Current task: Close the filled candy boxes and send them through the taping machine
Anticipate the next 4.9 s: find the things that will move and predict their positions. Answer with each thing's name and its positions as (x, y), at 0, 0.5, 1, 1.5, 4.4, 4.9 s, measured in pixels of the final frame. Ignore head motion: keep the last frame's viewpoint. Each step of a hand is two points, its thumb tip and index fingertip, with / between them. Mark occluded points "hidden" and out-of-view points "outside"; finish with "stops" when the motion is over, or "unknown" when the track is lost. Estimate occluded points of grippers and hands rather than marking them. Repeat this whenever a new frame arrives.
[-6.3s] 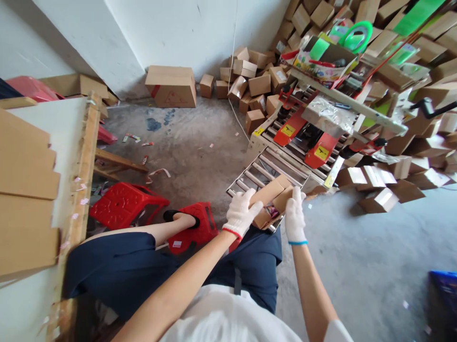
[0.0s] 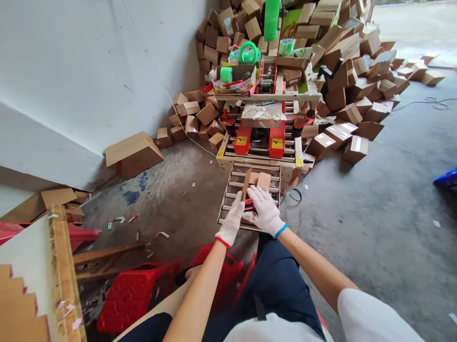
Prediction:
cardboard box of candy: (256, 190) (253, 199) (255, 196) (255, 195) hidden hidden
cardboard box of candy: (20, 331) (20, 331) (20, 331) (20, 331) (182, 267) (236, 216)
right hand: (248, 210)/(248, 190) (239, 195)/(242, 189) (252, 216)/(259, 194) (261, 210)/(268, 187) (202, 235)/(208, 209) (253, 215)/(242, 195)

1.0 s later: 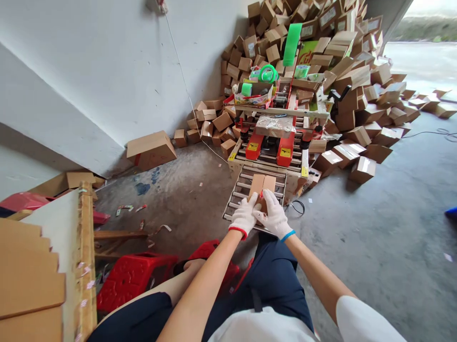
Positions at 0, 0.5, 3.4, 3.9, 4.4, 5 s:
cardboard box of candy: (29, 325) (29, 325) (201, 231) (244, 207) (246, 209) (250, 204)
right hand: (257, 210)/(265, 191) (265, 206)/(274, 186) (215, 213)/(221, 195) (258, 208)/(250, 190) (251, 205)/(251, 191) (240, 208)/(241, 199)

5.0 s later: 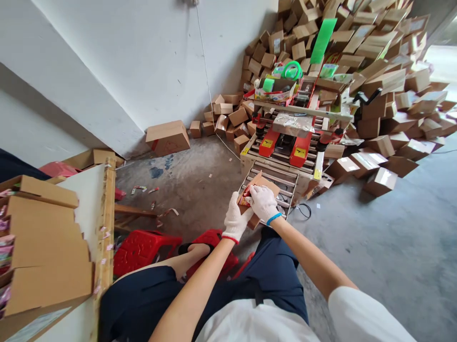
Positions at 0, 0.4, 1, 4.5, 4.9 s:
cardboard box of candy: (43, 296) (43, 296) (43, 296) (254, 201) (257, 200)
left hand: (252, 210)/(235, 194) (252, 212)/(235, 195) (252, 212)/(236, 197) (248, 200)/(235, 193) (244, 199)/(241, 197)
right hand: (248, 200)/(250, 192) (250, 194)/(251, 195) (248, 200)/(250, 200) (268, 207)/(264, 187) (262, 199)/(265, 189)

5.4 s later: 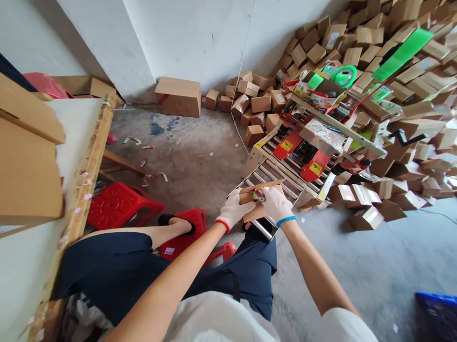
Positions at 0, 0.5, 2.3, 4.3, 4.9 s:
cardboard box of candy: (27, 185) (27, 185) outside (266, 195) (263, 201)

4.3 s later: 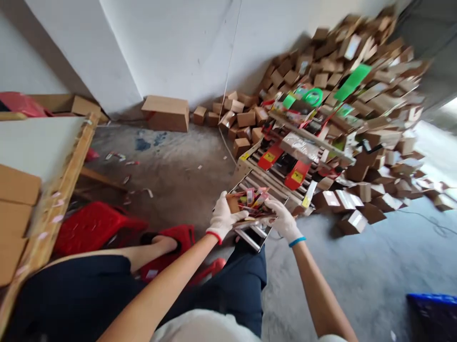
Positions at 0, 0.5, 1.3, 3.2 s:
left hand: (244, 216)/(223, 194) (240, 216)/(229, 203) unknown
right hand: (264, 221)/(265, 206) (258, 211)/(263, 204) (242, 203)/(243, 202) (206, 234)/(205, 225)

